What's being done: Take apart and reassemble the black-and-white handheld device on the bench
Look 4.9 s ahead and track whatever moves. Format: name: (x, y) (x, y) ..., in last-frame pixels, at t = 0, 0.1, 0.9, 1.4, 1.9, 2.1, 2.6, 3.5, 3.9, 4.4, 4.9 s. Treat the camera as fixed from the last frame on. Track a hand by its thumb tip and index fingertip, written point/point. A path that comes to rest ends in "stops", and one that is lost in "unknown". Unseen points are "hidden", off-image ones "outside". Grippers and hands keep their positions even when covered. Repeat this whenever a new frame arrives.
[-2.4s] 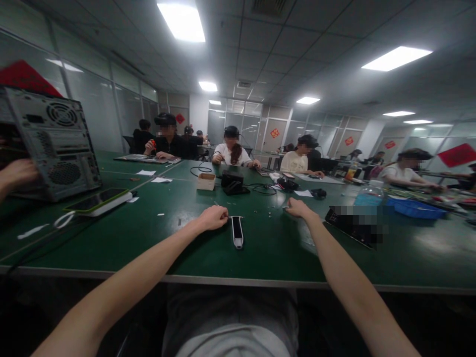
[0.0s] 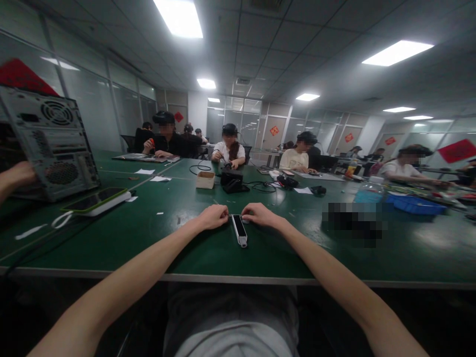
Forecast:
left hand: (227, 218)/(227, 218) (227, 218)/(228, 217) (229, 218)/(228, 218) (228, 218)/(229, 218) (228, 217)/(229, 217) (228, 218)/(229, 217) (225, 213)/(228, 209) (234, 211)/(235, 209) (234, 211)/(235, 208) (229, 210)/(231, 210) (229, 215)/(229, 216)
right hand: (243, 218)/(242, 217) (244, 218)/(243, 218) (274, 209)/(269, 208) (271, 212)/(268, 212) (256, 211)/(255, 211) (258, 210)/(257, 212) (260, 211)/(257, 208) (236, 210)/(236, 206) (237, 209)/(234, 207) (238, 208)/(236, 205) (250, 214)/(249, 215)

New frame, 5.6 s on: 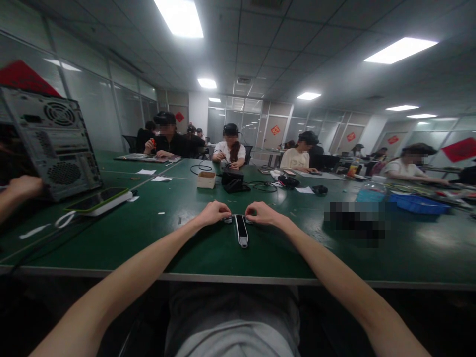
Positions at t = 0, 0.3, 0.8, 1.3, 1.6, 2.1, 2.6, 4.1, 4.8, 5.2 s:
right hand: (247, 217)/(246, 218) (247, 218)/(246, 218) (248, 217)/(246, 218) (249, 213)/(249, 214) (273, 204)/(271, 200) (276, 207)/(275, 208) (261, 208)/(258, 208) (249, 219)/(247, 216) (252, 212)/(250, 211) (271, 214)/(267, 212)

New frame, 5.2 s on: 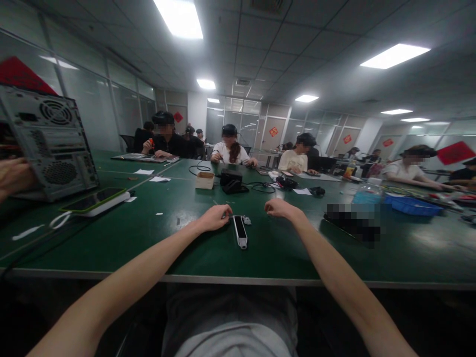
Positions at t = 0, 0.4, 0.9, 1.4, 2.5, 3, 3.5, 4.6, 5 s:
right hand: (269, 214)/(265, 212) (269, 216)/(267, 216) (248, 218)/(245, 216) (247, 219)/(245, 218) (247, 218)/(246, 218) (246, 218)/(246, 218) (246, 217)/(245, 219) (247, 216)/(246, 218) (250, 216)/(246, 218)

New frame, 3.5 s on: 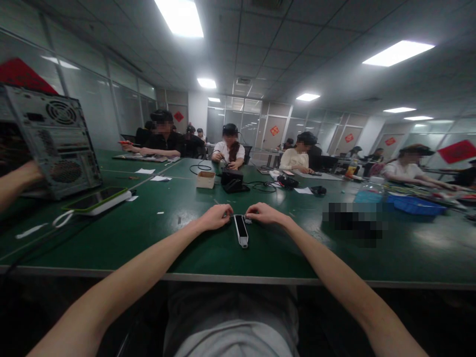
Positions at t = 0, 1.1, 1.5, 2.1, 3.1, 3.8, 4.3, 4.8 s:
right hand: (247, 217)/(246, 219) (248, 216)/(247, 217) (251, 216)/(247, 218) (253, 215)/(247, 216) (256, 208)/(255, 209) (269, 212)/(269, 213) (240, 210)/(241, 210) (236, 210)/(237, 211)

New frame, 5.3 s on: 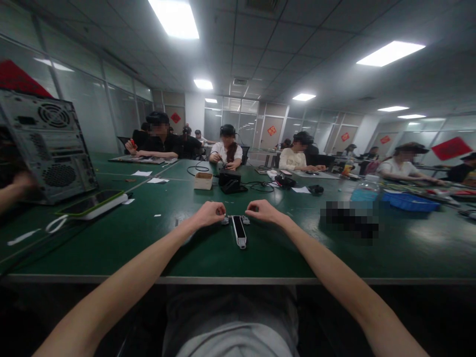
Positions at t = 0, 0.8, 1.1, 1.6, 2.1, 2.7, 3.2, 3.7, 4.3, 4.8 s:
black-and-white handheld device: (239, 230) (239, 230) (239, 230) (239, 230) (239, 230) (239, 230) (239, 230) (239, 232) (281, 204) (293, 205)
left hand: (223, 215)/(225, 214) (228, 217)/(227, 218) (227, 218)/(227, 217) (227, 218)/(226, 218) (225, 212)/(227, 216) (227, 210)/(226, 217) (230, 208)/(226, 218) (228, 205)/(226, 213) (227, 207)/(225, 213) (228, 212)/(227, 214)
right hand: (247, 212)/(248, 213) (247, 218)/(246, 218) (246, 218)/(246, 218) (246, 218)/(246, 219) (246, 218)/(246, 218) (246, 218)/(246, 219) (246, 218)/(246, 219) (232, 223)/(238, 217) (284, 205)/(291, 201) (293, 206)/(297, 204)

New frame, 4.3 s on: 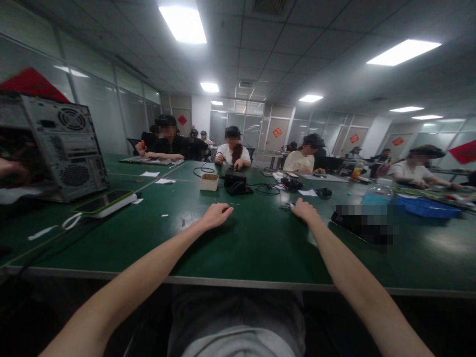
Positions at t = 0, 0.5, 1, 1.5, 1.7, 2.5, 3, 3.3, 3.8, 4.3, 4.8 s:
black-and-white handheld device: (287, 206) (299, 207) stops
left hand: (233, 208)/(231, 215) (233, 213)/(232, 216) (234, 216)/(232, 218) (234, 219)/(233, 220) stops
right hand: (290, 207)/(298, 204) (299, 209)/(303, 207) (301, 210)/(302, 207) (302, 209)/(303, 207) (301, 209)/(303, 206) (300, 209)/(301, 208) (298, 210)/(301, 204) (299, 210)/(301, 204) (301, 209)/(306, 205) (299, 209)/(305, 206) (299, 207)/(310, 205)

